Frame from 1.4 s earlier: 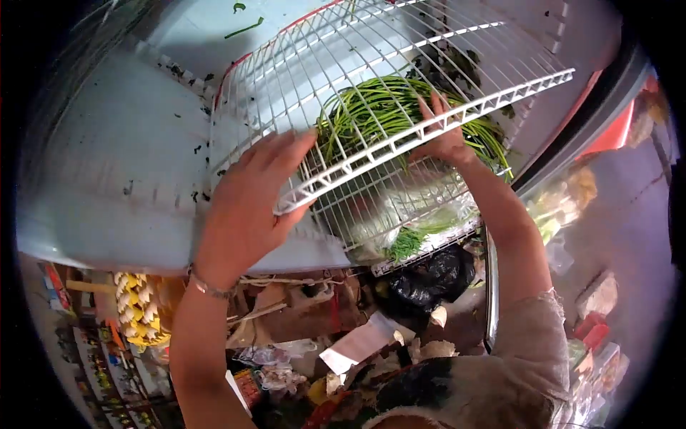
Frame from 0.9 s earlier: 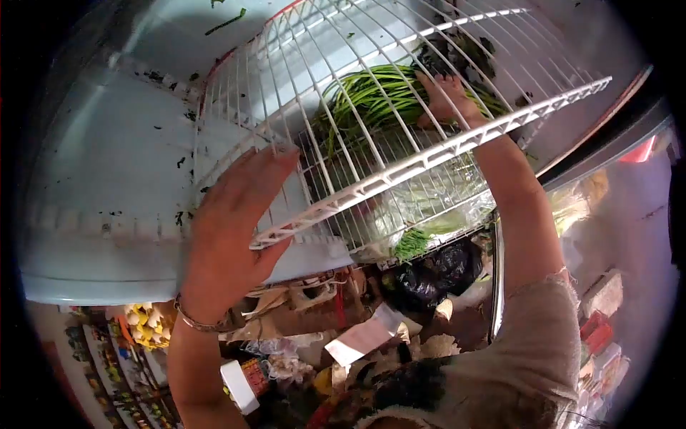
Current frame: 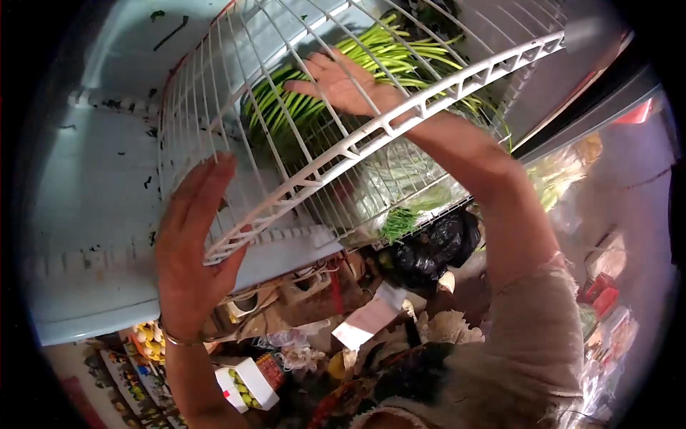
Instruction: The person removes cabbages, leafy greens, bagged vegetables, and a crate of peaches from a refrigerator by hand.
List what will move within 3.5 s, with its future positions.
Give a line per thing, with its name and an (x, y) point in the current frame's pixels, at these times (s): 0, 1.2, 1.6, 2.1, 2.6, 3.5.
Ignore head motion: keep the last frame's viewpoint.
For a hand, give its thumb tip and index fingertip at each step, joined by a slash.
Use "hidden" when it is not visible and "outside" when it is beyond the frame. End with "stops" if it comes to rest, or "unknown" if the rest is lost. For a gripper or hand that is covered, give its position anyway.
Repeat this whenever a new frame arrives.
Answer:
bunch of green garlic scapes: (343, 80) (344, 137) stops
clear bag of chives: (370, 204) (370, 204) (370, 204) (370, 204) (370, 204) (362, 216)
clear bag of long green beans: (413, 177) (432, 171) (443, 185) (439, 189) (429, 191) (429, 191)
left hand: (234, 234)/(230, 162) (242, 228)/(232, 177) (246, 232)/(236, 181) (246, 231)/(236, 178) (248, 224)/(215, 172) (249, 230)/(225, 177)
right hand: (323, 92)/(293, 84) (447, 187)/(458, 185) (437, 227)/(442, 223) (429, 250)/(432, 242) (382, 256)/(390, 231) (381, 251)/(386, 228)

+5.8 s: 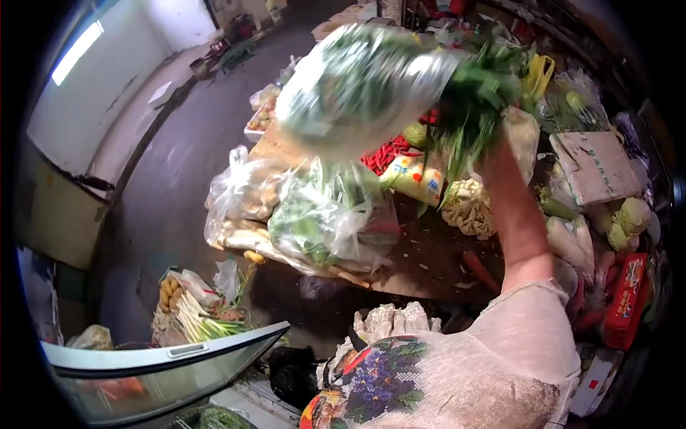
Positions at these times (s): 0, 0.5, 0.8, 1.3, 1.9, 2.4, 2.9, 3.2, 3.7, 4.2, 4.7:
clear bag of chives: (391, 202) (463, 47) stops
clear bag of long green beans: (223, 418) (223, 418) (223, 418) (223, 418) (223, 418) outside outside outside outside outside outside

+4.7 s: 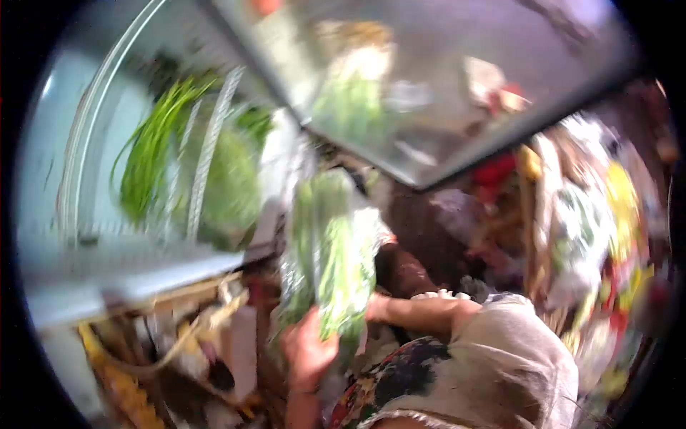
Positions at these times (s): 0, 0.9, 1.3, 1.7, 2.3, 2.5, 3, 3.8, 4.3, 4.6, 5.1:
clear bag of long green beans: (327, 257) (532, 133) (662, 233) (641, 237) stops
bagged bunch of celery: (227, 188) (227, 188) (227, 188) (227, 188) (227, 188) (227, 188) (227, 188) (227, 188) (221, 168) (226, 166) (246, 178)
right hand: (340, 280)/(327, 283) (631, 264)/(633, 253) (666, 262)/(669, 247) (624, 254)/(619, 242) (547, 284)/(525, 272) (489, 288)/(463, 278) (381, 221)/(367, 222) (207, 232)/(190, 211) (214, 224)/(213, 222) (237, 174)/(230, 177) (271, 185)/(266, 188)

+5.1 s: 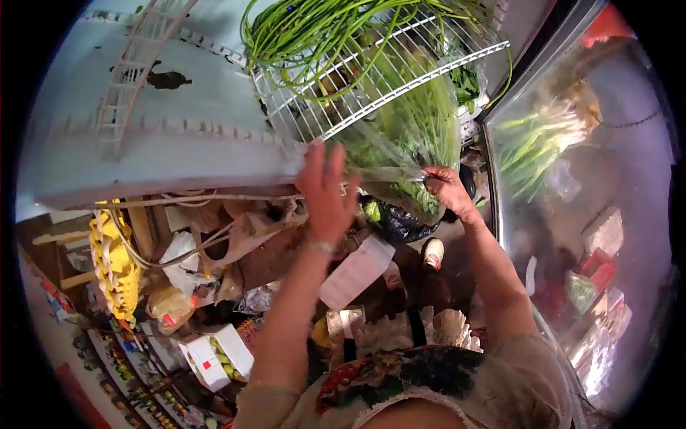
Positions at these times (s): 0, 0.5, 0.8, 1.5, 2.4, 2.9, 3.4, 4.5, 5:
bagged bunch of celery: (407, 137) (397, 137) (402, 161) (418, 240) outside outside outside hidden hidden
left hand: (361, 178)/(343, 148) (365, 165)/(340, 159) (376, 206)/(344, 185) (389, 327)/(411, 313) outside unknown
right hand: (426, 183)/(418, 176) (427, 185)/(419, 173) (469, 197)/(457, 184) (436, 224)/(407, 219) (451, 421)/(448, 409) outside outside outside (474, 312)/(479, 287)

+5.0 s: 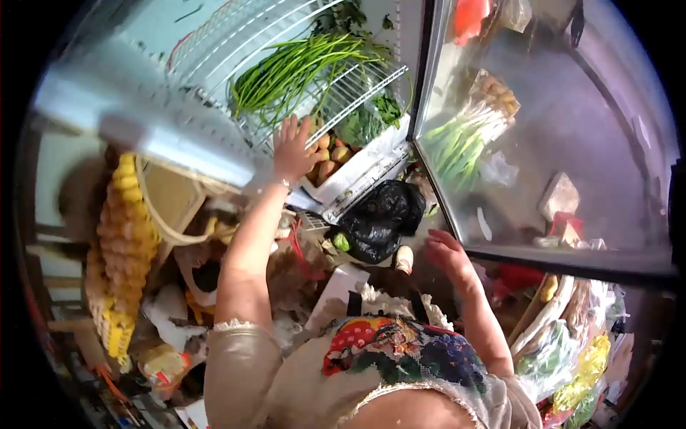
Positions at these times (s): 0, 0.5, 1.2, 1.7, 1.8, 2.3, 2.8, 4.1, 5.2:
clear bag of leafy greens: (370, 116) (370, 116) (373, 108) (381, 143) (384, 159) (454, 311) outside hidden hidden
left hand: (319, 151)/(307, 117) (323, 138)/(319, 108) (320, 139)/(320, 109) (319, 140)/(318, 111) (320, 140)/(318, 111) (351, 218)/(356, 193) (469, 361)/(479, 352) (331, 297)/(334, 289) (342, 226)/(336, 222)
right hand: (434, 245)/(432, 231) (380, 150)/(396, 144) (402, 137)/(393, 142) (391, 223)/(393, 229) (407, 253)/(407, 255) (459, 310)/(456, 314) unknown

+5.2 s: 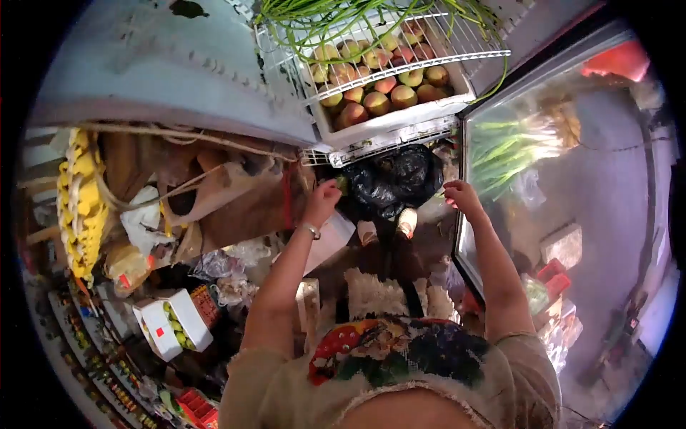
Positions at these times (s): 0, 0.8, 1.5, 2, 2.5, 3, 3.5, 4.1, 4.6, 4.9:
white foam crate of peaches: (377, 77) (383, 95) (381, 91) (380, 94) (382, 93) (383, 94) (382, 91) (379, 96) (381, 98) (383, 100)
glass refrigerator door: (563, 204) (563, 204) (543, 208) (562, 192) (569, 198) (540, 171) stops
left hand: (339, 192)/(335, 183) (329, 130)/(328, 137) (328, 130)/(331, 137) (329, 131)/(331, 137) (329, 131)/(329, 137) (327, 134)/(327, 140) (329, 131)/(329, 136) (329, 132)/(327, 134) (335, 141)/(330, 141) (332, 139)/(325, 142)
right hand: (446, 189)/(445, 187) (458, 103)/(454, 95) (457, 204)/(460, 195) (500, 196)/(502, 188) (498, 199)/(498, 192) (455, 112)/(448, 97) (454, 110)/(446, 102) (453, 114)/(448, 101) (445, 110)/(443, 105) (448, 113)/(444, 107)

